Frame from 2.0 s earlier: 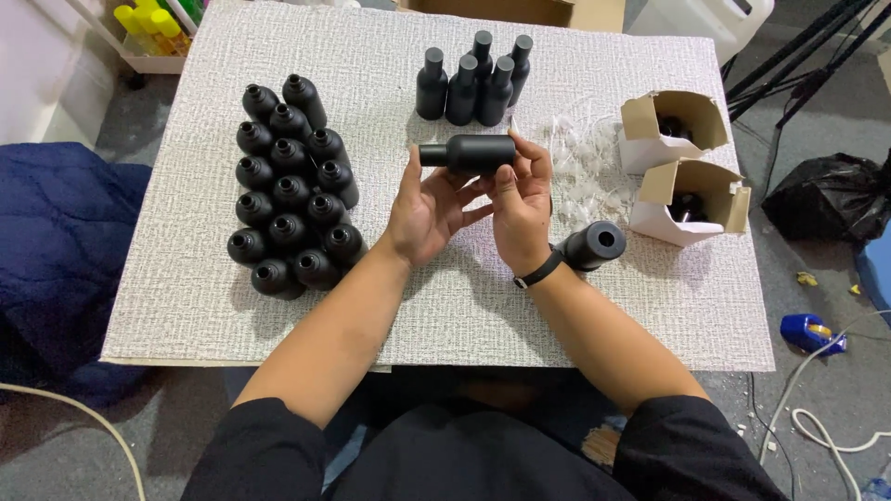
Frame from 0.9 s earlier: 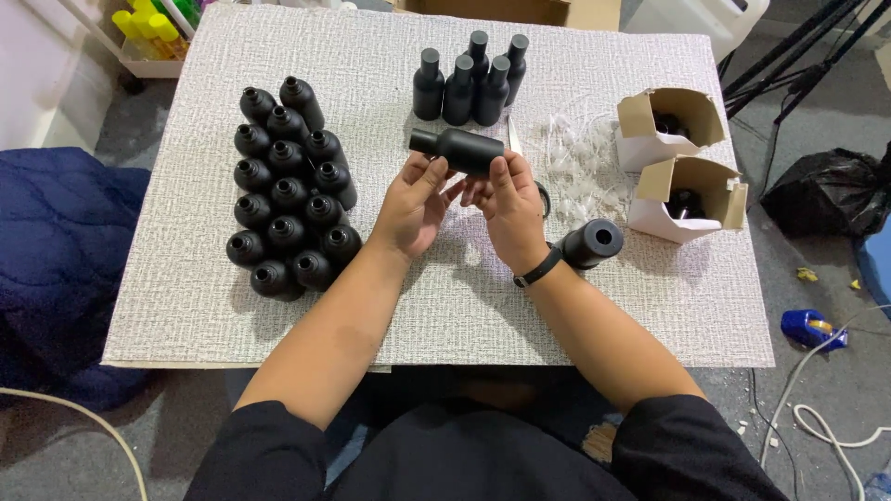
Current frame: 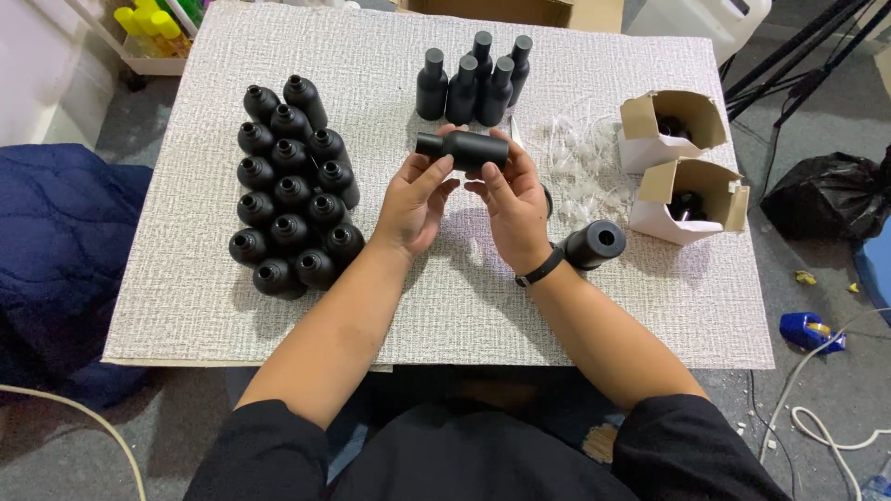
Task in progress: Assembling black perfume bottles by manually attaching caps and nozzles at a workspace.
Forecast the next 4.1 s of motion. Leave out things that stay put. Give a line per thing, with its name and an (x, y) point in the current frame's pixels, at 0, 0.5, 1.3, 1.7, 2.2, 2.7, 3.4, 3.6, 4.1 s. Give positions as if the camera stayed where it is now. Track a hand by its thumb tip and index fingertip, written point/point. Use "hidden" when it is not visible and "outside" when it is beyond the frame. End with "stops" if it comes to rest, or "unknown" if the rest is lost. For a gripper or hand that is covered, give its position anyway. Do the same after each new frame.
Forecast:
black capped perfume bottle: (465, 149) (462, 151) (459, 151) (467, 158) (458, 160) (455, 158) (448, 158) (451, 164) (464, 154)
left hand: (454, 157)/(451, 128) (455, 161)/(448, 131) (446, 153)/(443, 139) (452, 151)/(450, 135) (441, 154)/(443, 135) (426, 149)/(436, 138) (426, 148)/(432, 136) (433, 150)/(437, 135) (445, 151)/(442, 138)
right hand: (490, 166)/(496, 129) (484, 170)/(506, 127) (489, 163)/(490, 140) (488, 165)/(493, 145) (499, 158)/(483, 149) (479, 169)/(489, 139) (473, 174)/(482, 138) (472, 173)/(478, 143) (479, 170)/(503, 129)

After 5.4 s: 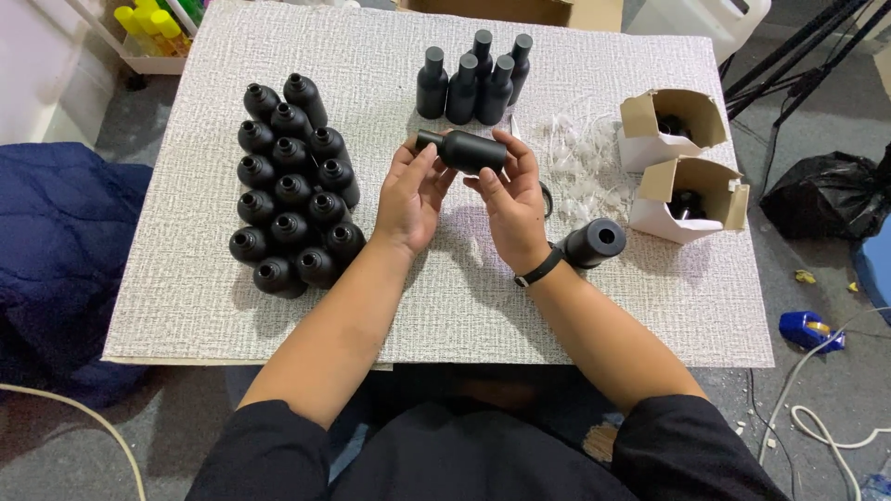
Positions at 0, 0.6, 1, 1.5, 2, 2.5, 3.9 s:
left hand: (430, 147)/(428, 138) (441, 151)/(441, 139) (436, 150)/(436, 137) (445, 150)/(444, 138) (439, 149)/(444, 142) (454, 152)/(456, 148) (444, 151)/(448, 145)
right hand: (487, 167)/(497, 132) (460, 184)/(475, 155) (456, 186)/(470, 152) (442, 193)/(473, 144) (444, 192)/(479, 143) (449, 190)/(483, 144) (455, 183)/(482, 138)

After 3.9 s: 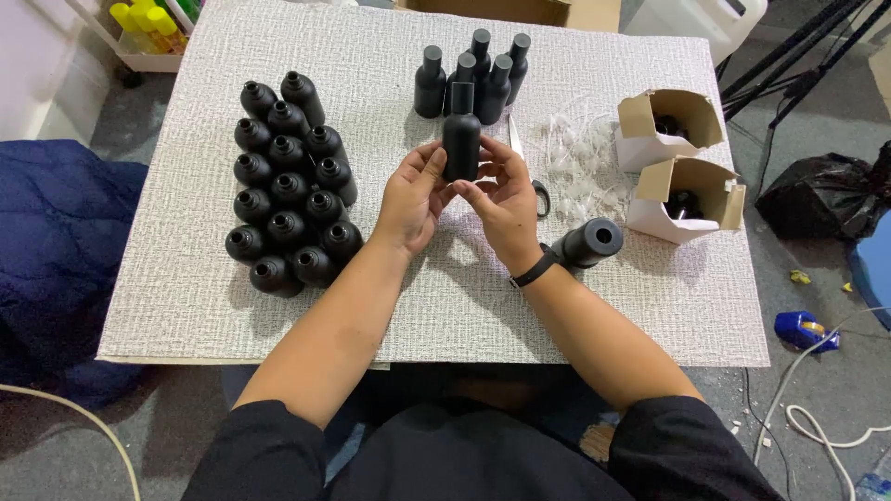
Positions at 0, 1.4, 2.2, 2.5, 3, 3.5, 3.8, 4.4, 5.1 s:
black capped perfume bottle: (461, 136) (454, 141) (450, 143) (448, 157) (452, 168) (448, 165) (449, 166) (456, 164) (448, 160)
left hand: (443, 150)/(447, 144) (440, 143)/(453, 147) (434, 140)/(448, 147) (424, 143)/(439, 157) (432, 140)/(465, 168) (430, 141)/(459, 161) (421, 141)/(457, 163) (448, 141)/(465, 166) (419, 140)/(469, 164)
right hand: (454, 182)/(482, 137) (462, 178)/(472, 145) (460, 180)/(475, 148) (453, 181)/(465, 155) (456, 178)/(473, 144) (451, 184)/(464, 147) (444, 191)/(464, 145) (441, 192)/(464, 149) (438, 204)/(466, 145)

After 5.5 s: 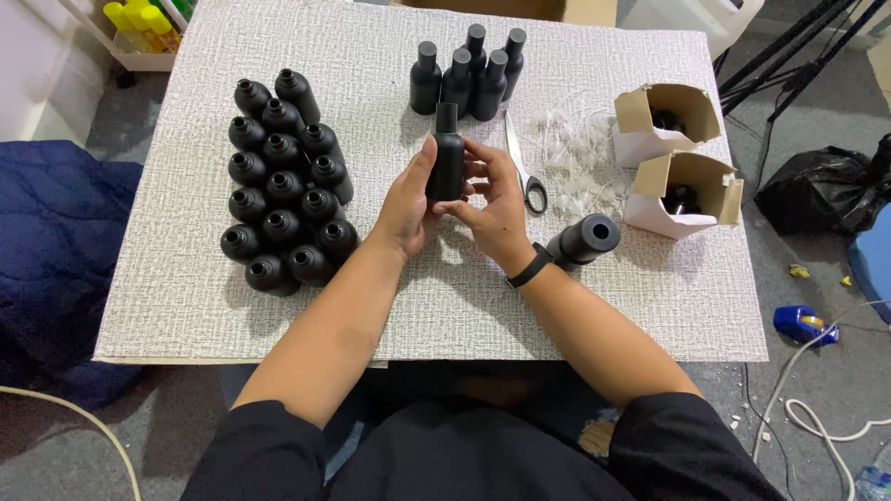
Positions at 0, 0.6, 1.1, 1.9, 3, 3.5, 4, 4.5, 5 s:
black capped perfume bottle: (445, 154) (455, 152) (456, 151) (458, 154) (457, 164) (473, 148) (445, 137) (448, 177) (451, 185)
left hand: (425, 136)/(466, 152) (428, 140)/(448, 153) (433, 140)/(448, 158) (435, 141)/(451, 160) (433, 148)/(445, 131) (474, 174)/(466, 128) (415, 140)/(432, 136) (428, 144)/(448, 153) (424, 154)/(433, 157)
right hand: (429, 204)/(465, 136) (429, 201)/(473, 129) (432, 198)/(470, 133) (431, 202)/(473, 136) (456, 185)/(471, 150) (466, 169)/(512, 129) (473, 170)/(487, 143) (446, 176)/(471, 129) (461, 170)/(468, 140)

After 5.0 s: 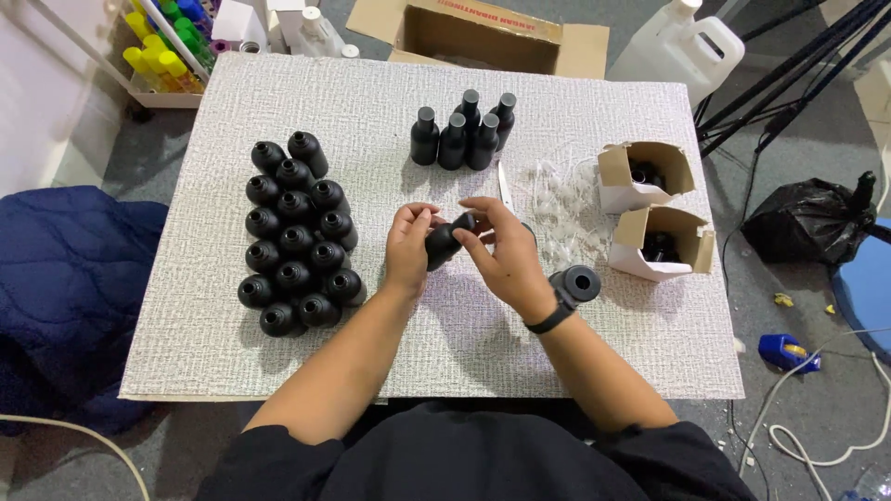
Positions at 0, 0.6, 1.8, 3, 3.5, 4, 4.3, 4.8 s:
black capped perfume bottle: (448, 239) (496, 186) (472, 167) stops
black-handled scissors: (508, 210) (508, 210) (508, 210) (501, 233) (488, 253) stops
black cylindrical capping tool: (572, 287) (572, 287) (572, 287) (621, 303) stops
left hand: (424, 209)/(432, 211) (468, 247)/(453, 213) (455, 239)/(450, 214) (500, 278)/(500, 267) (493, 267)/(480, 263) (488, 263)/(472, 240) (482, 253)/(471, 238) (474, 245)/(467, 234)
right hand: (457, 231)/(463, 204) (507, 179)/(509, 152) (516, 172)/(522, 159) (618, 319)/(627, 273) (528, 260)/(546, 242) (535, 240)/(545, 236) (542, 239)/(548, 230) (566, 229)/(568, 223)

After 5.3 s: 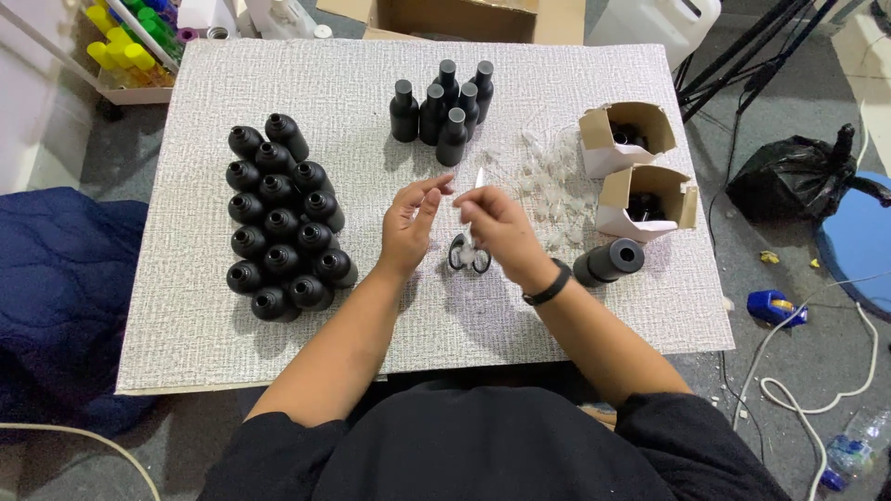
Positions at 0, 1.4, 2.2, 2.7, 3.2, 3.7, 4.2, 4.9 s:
black-handled scissors: (473, 224) (447, 231) (456, 203) (473, 196) (474, 202) (461, 199) stops
clear spray nozzle with tube: (468, 239) (405, 234) (409, 239) (412, 255) (421, 253) (421, 251) (418, 249) (433, 249)
left hand: (436, 188)/(451, 178) (401, 181)/(410, 188) (403, 182)/(415, 188) (418, 184)/(432, 188) (429, 187)/(441, 190) (437, 194)/(445, 188) (436, 189)/(438, 188) (433, 187)/(434, 189)
right hand: (465, 205)/(455, 203) (468, 256)/(480, 241) (465, 238)/(466, 237) (447, 246)/(459, 227) (439, 247)/(449, 227) (437, 244)/(445, 238) (445, 241)/(444, 236) (451, 229)/(443, 232)

